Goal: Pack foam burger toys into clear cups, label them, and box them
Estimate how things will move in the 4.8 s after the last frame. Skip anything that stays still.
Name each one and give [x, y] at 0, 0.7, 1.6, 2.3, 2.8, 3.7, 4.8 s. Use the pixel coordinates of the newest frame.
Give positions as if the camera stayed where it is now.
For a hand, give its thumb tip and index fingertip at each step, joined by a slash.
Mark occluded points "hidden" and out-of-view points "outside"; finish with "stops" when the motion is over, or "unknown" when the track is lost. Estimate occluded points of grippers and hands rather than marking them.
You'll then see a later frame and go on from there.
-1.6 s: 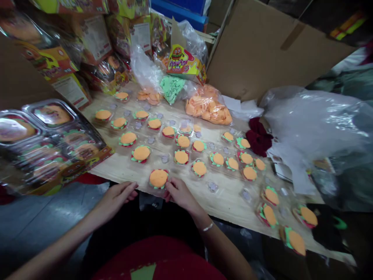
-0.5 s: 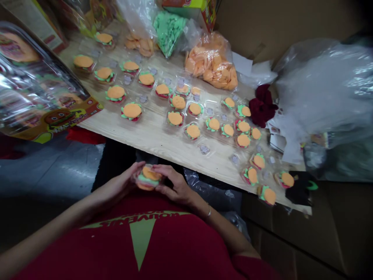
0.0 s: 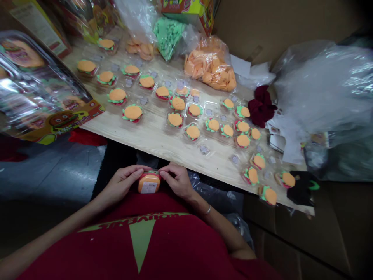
foam burger toy in clear cup: [149, 183] [154, 190] [157, 187] [161, 197] [155, 179] [166, 184] [172, 188]
left hand: [145, 170]/[150, 172] [155, 176]/[156, 179] [157, 175]/[158, 178] [156, 186]/[158, 190] [155, 175]/[151, 177] [166, 181]/[164, 180] [173, 182]/[163, 182]
right hand: [161, 171]/[159, 173] [162, 175]/[163, 179] [163, 175]/[161, 174] [162, 183]/[163, 188] [159, 186]/[154, 181] [169, 174]/[168, 177] [181, 191]/[178, 185]

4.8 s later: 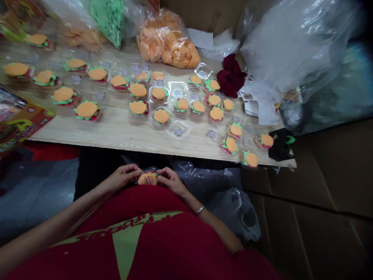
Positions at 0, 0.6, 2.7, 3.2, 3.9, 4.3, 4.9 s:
foam burger toy in clear cup: [148, 179] [156, 168] [186, 170] [174, 173] [144, 190] [152, 190] [155, 193]
left hand: [145, 172]/[138, 175] [162, 155]/[152, 158] [205, 154]/[189, 152] [190, 156]/[174, 156] [166, 177]/[156, 176] [151, 177]/[148, 181] [145, 194]/[144, 196]
right hand: [156, 178]/[156, 175] [168, 167]/[167, 167] [280, 146]/[271, 150] [189, 165]/[194, 168] [157, 179]/[160, 174] [156, 179]/[157, 177] [164, 186]/[163, 187]

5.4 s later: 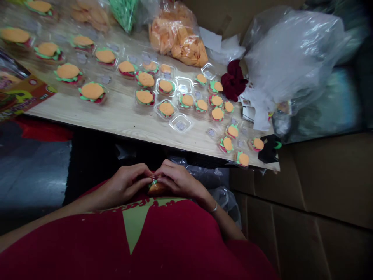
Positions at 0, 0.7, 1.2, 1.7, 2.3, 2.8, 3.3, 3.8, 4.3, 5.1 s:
foam burger toy in clear cup: [156, 187] [150, 172] outside outside stops
foam burger toy in clear cup: [93, 93] [93, 93] [93, 93] [93, 93] [104, 128] [108, 160] [116, 158] [119, 165] [118, 164] [121, 171]
left hand: [152, 180]/[150, 183] [140, 167]/[134, 170] outside outside [79, 108]/[91, 114] [102, 141]/[113, 149] [100, 142]/[111, 141] [114, 149]/[120, 150] [112, 149]/[117, 149] [112, 156]/[117, 162]
right hand: [157, 180]/[154, 182] [157, 164]/[158, 166] [126, 135]/[128, 139] [113, 111]/[111, 110] [114, 119]/[118, 119] [113, 148]/[100, 139] [126, 146]/[119, 143] [120, 150]/[123, 153] [120, 146]/[125, 150] [115, 159]/[121, 161]

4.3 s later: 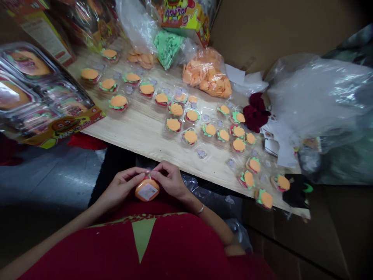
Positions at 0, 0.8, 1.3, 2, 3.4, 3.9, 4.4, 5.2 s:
foam burger toy in clear cup: [147, 189] [150, 198] [148, 184] [157, 187] hidden hidden [198, 191] [179, 183]
left hand: [147, 177]/[148, 174] [147, 184]/[148, 188] [144, 172]/[144, 175] [152, 198]/[165, 170] unknown
right hand: [152, 173]/[154, 176] [148, 185]/[151, 187] [161, 174]/[161, 174] [159, 176]/[160, 177] [304, 198]/[297, 194] unknown

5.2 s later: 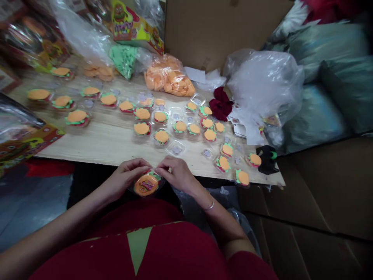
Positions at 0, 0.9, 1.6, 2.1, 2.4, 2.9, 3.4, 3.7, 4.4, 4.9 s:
foam burger toy in clear cup: [147, 184] outside outside stops
foam burger toy in clear cup: [77, 118] [77, 118] [72, 122] [95, 162] [97, 176] [91, 196] [104, 196] [108, 199] [99, 202] [108, 197]
left hand: [151, 170]/[149, 173] outside [24, 137]/[26, 139] [84, 151]/[99, 153] [88, 159]/[100, 164] [83, 178]/[104, 187] [96, 183]/[107, 185] [102, 183]/[112, 185] [112, 181]/[111, 184] [99, 186]/[108, 186]
right hand: [157, 169]/[159, 172] [67, 160]/[68, 159] [79, 128]/[78, 132] [103, 160]/[112, 168] [104, 164]/[117, 169] [106, 215]/[91, 203] [116, 183]/[114, 184] [119, 183]/[122, 186] [112, 186]/[116, 187] [106, 184]/[110, 184]

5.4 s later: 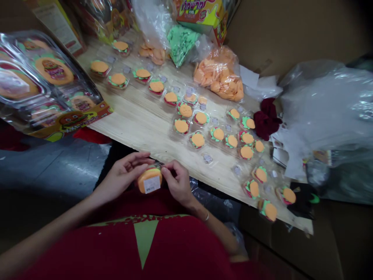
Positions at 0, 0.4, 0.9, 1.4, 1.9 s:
foam burger toy in clear cup: [150, 180] [160, 195] [160, 191] [168, 178] [172, 195]
left hand: [150, 168]/[151, 162] [156, 185]/[158, 185] [157, 181]/[154, 184] [165, 166]/[165, 173] [171, 193]/[171, 178]
right hand: [163, 170]/[162, 173] [161, 182]/[161, 184] [169, 176]/[167, 181] [163, 185]/[163, 190] [184, 186]/[181, 185]

